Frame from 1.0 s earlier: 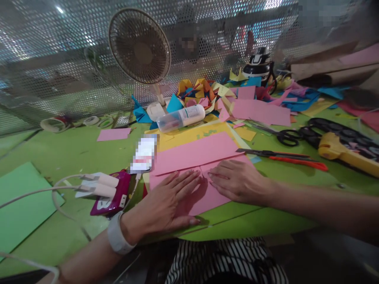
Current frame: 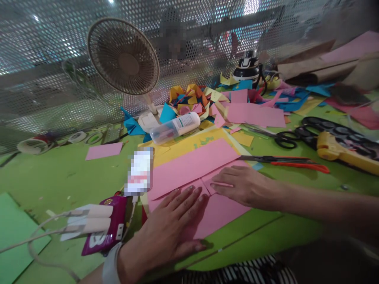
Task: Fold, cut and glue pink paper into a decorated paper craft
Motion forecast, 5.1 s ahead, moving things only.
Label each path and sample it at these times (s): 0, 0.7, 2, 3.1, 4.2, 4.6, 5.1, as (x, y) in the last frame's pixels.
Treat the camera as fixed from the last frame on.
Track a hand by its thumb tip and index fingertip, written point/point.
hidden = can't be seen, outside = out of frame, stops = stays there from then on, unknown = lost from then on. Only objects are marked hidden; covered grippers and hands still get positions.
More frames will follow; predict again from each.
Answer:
left hand: (204, 251)/(207, 198) (201, 238)/(206, 193) (204, 245)/(206, 197) (218, 199)/(208, 207) (218, 211)/(207, 210) (196, 218)/(189, 217) (180, 230)/(174, 229)
right hand: (223, 192)/(214, 189) (223, 193)/(216, 191) (221, 227)/(207, 195) (225, 231)/(217, 204) (224, 227)/(211, 204) (224, 226)/(210, 204) (154, 186)/(152, 184)

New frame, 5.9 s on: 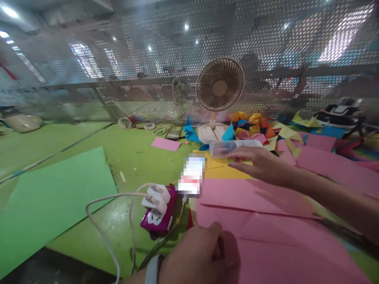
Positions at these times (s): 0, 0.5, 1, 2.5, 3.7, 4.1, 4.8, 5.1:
folded pink paper piece: (256, 218) (252, 211) (270, 213) (267, 214) (266, 209) (264, 212) (267, 215) (268, 213)
left hand: (235, 252)/(225, 259) (250, 243)/(242, 236) (262, 210)/(257, 191) (273, 224)/(271, 217) (264, 218)/(275, 214) (270, 228)/(273, 219) (289, 271)/(291, 228) (289, 270)/(290, 226)
right hand: (232, 165)/(225, 159) (284, 216)/(274, 200) (288, 224)/(288, 212) (310, 230)/(293, 226) (305, 225)/(286, 217) (297, 220)/(281, 219) (285, 206)/(291, 212) (283, 204)/(292, 210)

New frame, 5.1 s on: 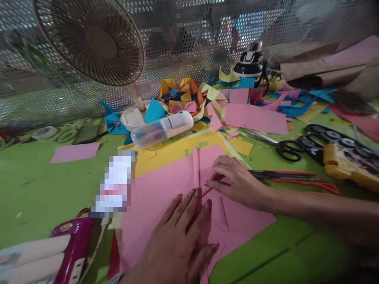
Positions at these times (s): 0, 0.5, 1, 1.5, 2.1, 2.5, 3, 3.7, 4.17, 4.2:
left hand: (213, 250)/(213, 205) (217, 253)/(209, 198) (219, 256)/(208, 199) (223, 247)/(212, 194) (227, 243)/(215, 196) (226, 242)/(215, 195) (229, 245)/(217, 196) (229, 247)/(215, 201) stops
right hand: (208, 183)/(216, 184) (209, 181)/(216, 183) (212, 179)/(215, 182) (214, 181)/(213, 180) (214, 176)/(210, 177) (211, 180)/(209, 177) (215, 174)/(209, 173) (212, 195)/(215, 186) (217, 192)/(219, 186) (217, 191)/(219, 186)

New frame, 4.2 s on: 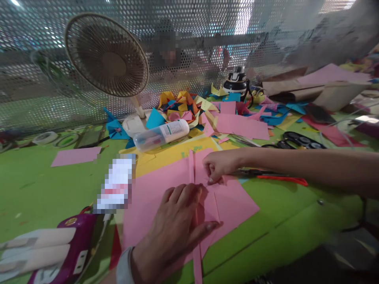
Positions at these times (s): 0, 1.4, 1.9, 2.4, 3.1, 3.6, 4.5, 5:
folded pink paper piece: (198, 191) (199, 195) (197, 195) (197, 195) (189, 194) (179, 188) (197, 202) (196, 201)
right hand: (210, 187)/(212, 182) (211, 192)/(215, 186) (210, 191)/(214, 187) (209, 192)/(213, 185) (209, 184)/(207, 182) (197, 170)/(197, 171) (216, 199)/(205, 199) (209, 196)/(199, 201)

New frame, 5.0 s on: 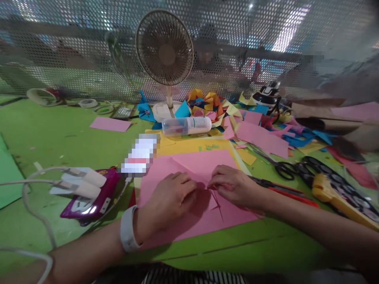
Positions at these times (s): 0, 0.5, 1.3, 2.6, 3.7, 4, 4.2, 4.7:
left hand: (196, 193)/(201, 191) (195, 188)/(195, 192) (194, 188)/(195, 190) (195, 218)/(199, 197) (197, 217)/(201, 197) (196, 217)/(202, 198) (197, 217)/(201, 198) (192, 195)/(189, 193)
right hand: (219, 187)/(209, 189) (219, 184)/(211, 186) (204, 189)/(207, 180) (201, 189)/(206, 180) (204, 191)/(205, 178) (209, 189)/(205, 180) (211, 188)/(205, 180) (208, 192)/(206, 180)

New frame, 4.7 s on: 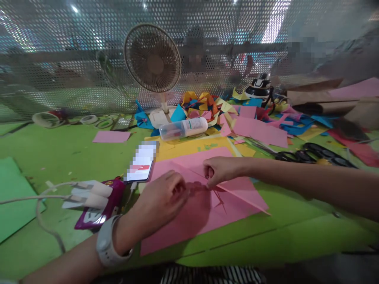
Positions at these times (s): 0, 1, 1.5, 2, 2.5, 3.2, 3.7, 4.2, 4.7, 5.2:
folded pink paper piece: (211, 187) (211, 187) (211, 188) (209, 185) (213, 175) (218, 181) (210, 185) (206, 181) (201, 175) (199, 172)
left hand: (194, 194)/(191, 193) (206, 192)/(195, 213) (198, 198)/(185, 224) (196, 184)/(189, 213) (216, 170)/(219, 177) (224, 179)/(224, 180) (216, 178)/(212, 183) (211, 174)/(216, 173) (205, 169)/(209, 165) (206, 169)/(210, 161)
right hand: (209, 190)/(207, 179) (210, 190)/(209, 179) (210, 191)/(210, 179) (215, 179)/(213, 180) (217, 171)/(221, 172) (222, 182)/(224, 187) (224, 189)/(214, 187) (226, 195)/(215, 200) (226, 203)/(216, 203) (232, 205)/(218, 196)

